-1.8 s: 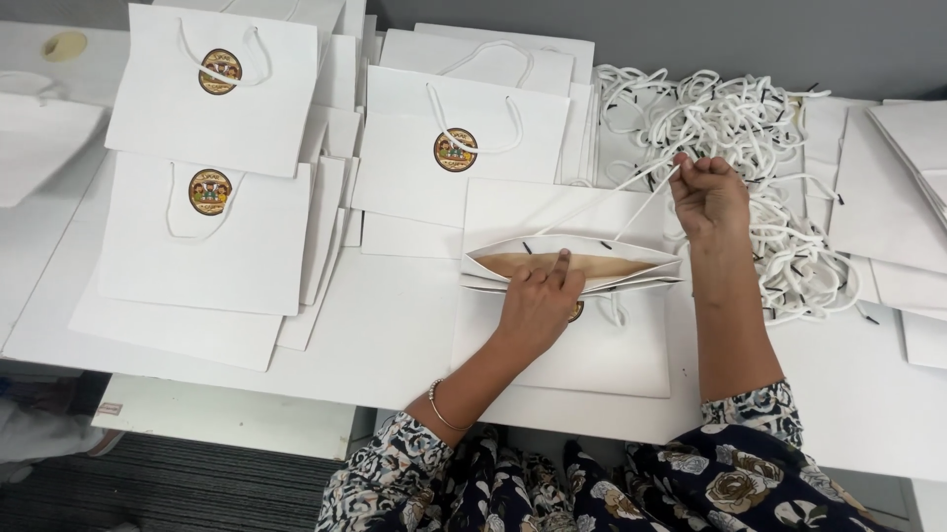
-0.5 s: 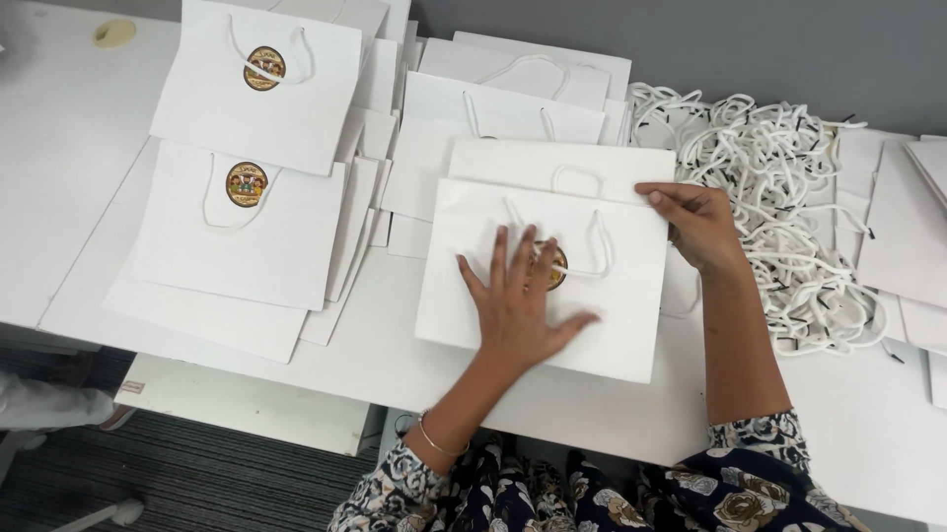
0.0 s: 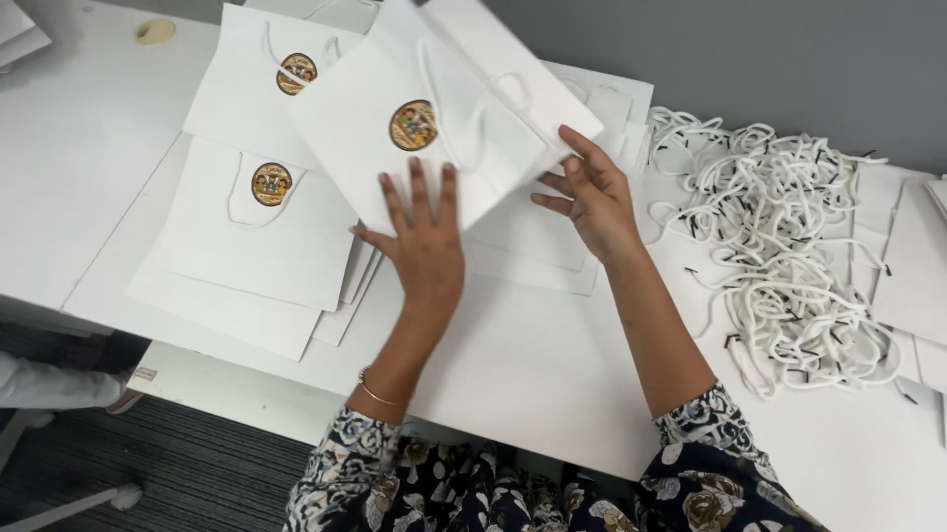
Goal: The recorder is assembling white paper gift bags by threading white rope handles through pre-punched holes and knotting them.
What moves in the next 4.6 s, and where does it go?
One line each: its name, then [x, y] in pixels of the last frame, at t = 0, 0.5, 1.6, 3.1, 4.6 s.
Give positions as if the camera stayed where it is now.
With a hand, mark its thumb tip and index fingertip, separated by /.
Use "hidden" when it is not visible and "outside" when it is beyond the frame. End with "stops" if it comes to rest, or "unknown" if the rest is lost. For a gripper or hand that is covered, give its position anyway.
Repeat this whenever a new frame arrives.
white paper gift bag with logo and rope handles: [429, 121] [304, 79] [206, 63] [116, 77] [116, 77]
large stack of white gift bags with handles: [269, 198] [283, 186] [189, 152] outside outside
stack of white gift bags with handles: [570, 170] [570, 170] [570, 170] [563, 125] [572, 146]
left hand: [437, 214]/[446, 163] [370, 156]/[347, 108] [307, 179]/[263, 123] [443, 184]/[406, 191] [407, 180]/[419, 189]
right hand: [570, 157]/[557, 135] [515, 237]/[512, 223] [524, 235]/[522, 223] [628, 236]/[648, 197] [624, 176]/[625, 174]

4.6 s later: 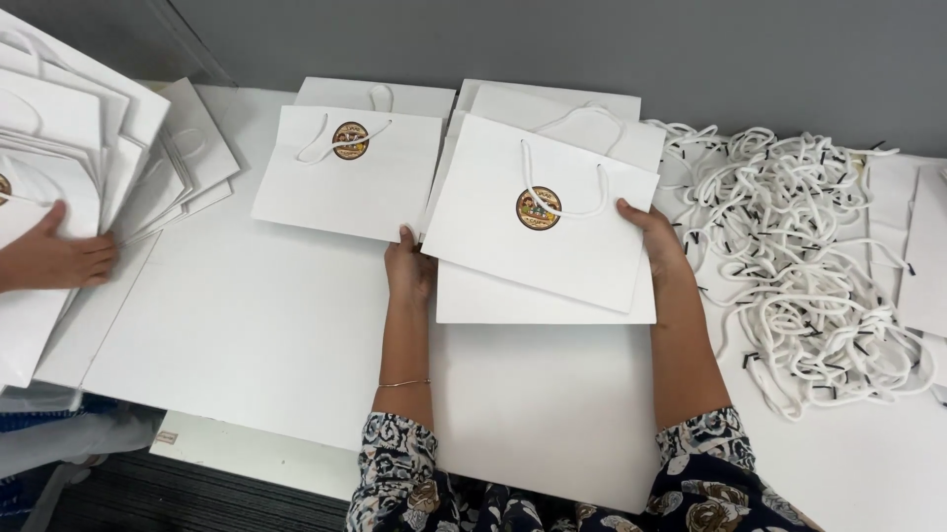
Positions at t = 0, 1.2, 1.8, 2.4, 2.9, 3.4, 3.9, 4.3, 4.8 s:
stack of white gift bags with handles: [545, 204] [481, 175] [433, 159] [393, 158] [256, 138] [162, 169] [157, 186] [139, 161] [134, 149]
left hand: [403, 224]/[417, 231] [415, 258]/[441, 235] [458, 217]/[447, 214] [415, 216]/[396, 212] [293, 212]/[259, 205] [186, 218]/[171, 244] [318, 223]/[233, 200] [259, 221]/[219, 185] [253, 205]/[205, 164]
right hand: [617, 202]/[618, 198] [557, 177]/[589, 159] [519, 187]/[569, 172] [541, 201]/[517, 199] [544, 203]/[523, 199] [552, 204]/[526, 202] [543, 206]/[521, 201] [558, 207]/[534, 202] [552, 208]/[529, 203]

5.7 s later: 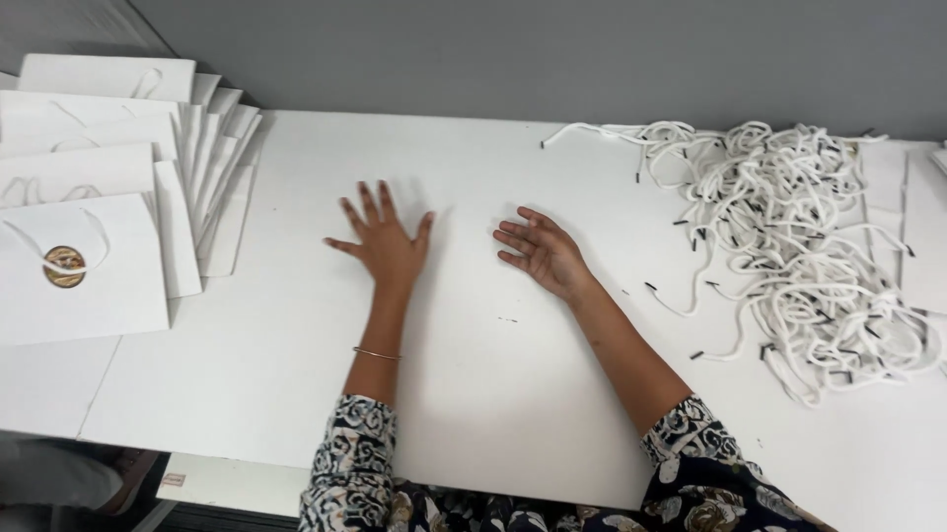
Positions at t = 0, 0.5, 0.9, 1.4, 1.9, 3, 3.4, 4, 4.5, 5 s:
white paper gift bag with round logo: hidden hidden outside outside outside outside outside outside [625, 224] [618, 305]
tangled pile of white rope handles: [792, 248] [792, 248] [806, 218] [809, 199] stops
left hand: [431, 211]/[377, 184] [647, 275]/[624, 244] [645, 278]/[629, 244] [651, 284]/[630, 248] [648, 280]/[621, 239] [666, 284]/[638, 243] [665, 287]/[638, 245] [615, 234]/[600, 215] [407, 219]/[428, 211] [542, 223]/[524, 211]
right hand: [535, 217]/[520, 207] [748, 288]/[754, 268] [781, 335]/[792, 330] outside outside outside outside outside [680, 233]/[701, 214] [647, 280]/[646, 246]

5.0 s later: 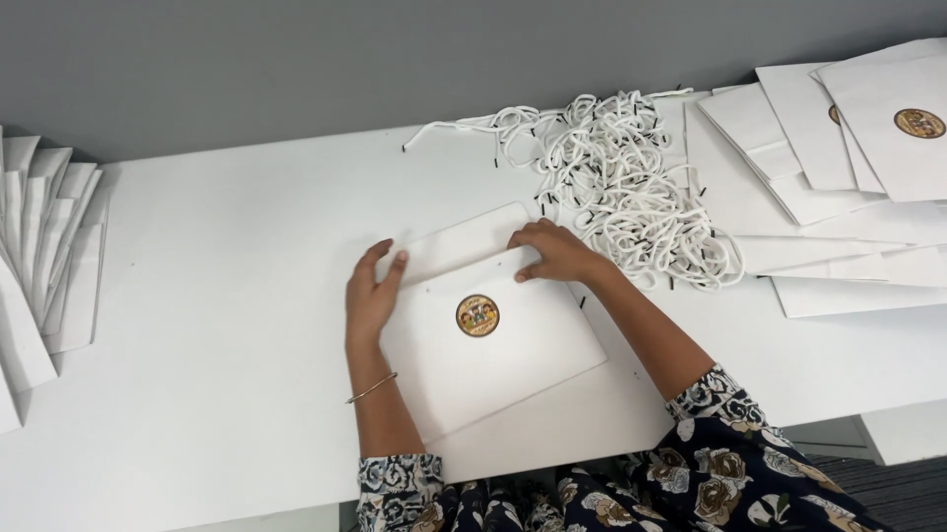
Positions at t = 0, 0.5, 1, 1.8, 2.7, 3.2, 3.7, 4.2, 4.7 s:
white paper gift bag with round logo: [481, 322] [491, 282] [496, 301] [495, 310] [493, 313] [493, 311] [487, 311] [481, 310] [489, 316]
white rope handle with black tips: hidden hidden hidden hidden hidden hidden [630, 223] [558, 323] [547, 308]
tangled pile of white rope handles: [629, 189] [626, 178] [634, 175] [607, 179] [602, 178] [602, 188] stops
left hand: [402, 252]/[387, 241] [499, 275]/[448, 238] [500, 294]/[452, 257] [486, 284]/[453, 266] [468, 271]/[450, 267] [465, 272]/[449, 267] [452, 268]/[439, 266] [426, 275]/[428, 267] [421, 271]/[437, 274]
right hand: [519, 282]/[512, 251] [615, 222]/[622, 203] [653, 232]/[689, 196] [655, 193]/[661, 185] [626, 224]/[630, 193] [600, 271]/[587, 258] [632, 215]/[642, 212] [488, 381]/[476, 379] [463, 280]/[459, 274]

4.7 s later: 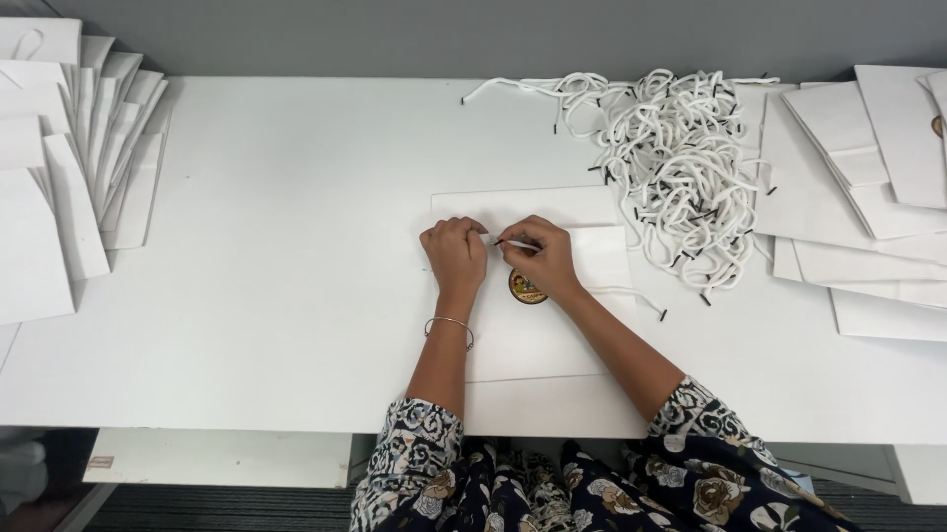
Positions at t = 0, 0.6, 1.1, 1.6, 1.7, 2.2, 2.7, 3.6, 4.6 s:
white rope handle with black tips: [589, 288] [583, 291] [584, 291] [583, 291] [584, 290] [576, 295] [569, 305] [558, 277] [536, 237]
left hand: [467, 232]/[482, 238] [472, 233]/[485, 238] [471, 235]/[485, 240] [473, 239]/[482, 250] [473, 238]/[481, 250] [485, 247]/[491, 257] [492, 251]/[500, 261] [456, 229]/[464, 236] [481, 213]/[488, 223]
right hand: [507, 247]/[504, 241] [499, 249]/[498, 244] [495, 244]/[502, 234] [496, 255]/[493, 242] [496, 253]/[496, 239] [509, 242]/[508, 240] [510, 250]/[506, 242] [495, 265]/[512, 261] [540, 219]/[544, 247]

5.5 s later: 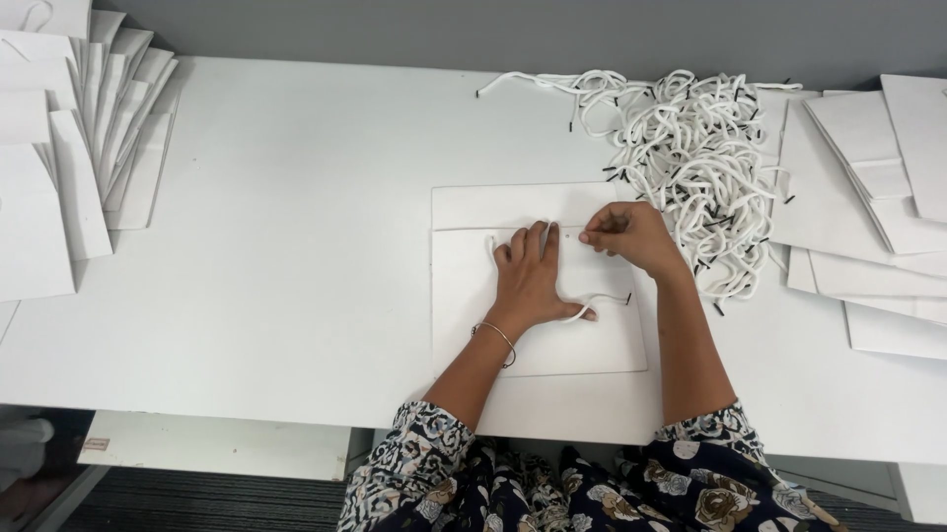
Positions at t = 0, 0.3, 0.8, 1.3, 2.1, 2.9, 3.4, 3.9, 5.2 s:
white rope handle with black tips: [571, 316] [573, 314] [574, 314] [569, 302] [569, 301] [558, 308] [555, 304] [554, 298] [563, 293]
left hand: [591, 322]/[551, 228] [594, 318]/[550, 226] [592, 319]/[550, 224] [591, 315]/[555, 223] [593, 310]/[557, 231] [553, 251]/[554, 253] [553, 246]/[550, 247] [551, 246]/[552, 241] [565, 261]/[551, 226]
right hand: [585, 233]/[591, 229] [618, 298]/[633, 276] [617, 280]/[614, 270] [576, 226]/[575, 213] [572, 246]/[572, 236] [570, 258]/[561, 239] [564, 242]/[595, 221] [571, 253]/[580, 252] [656, 189]/[680, 164]

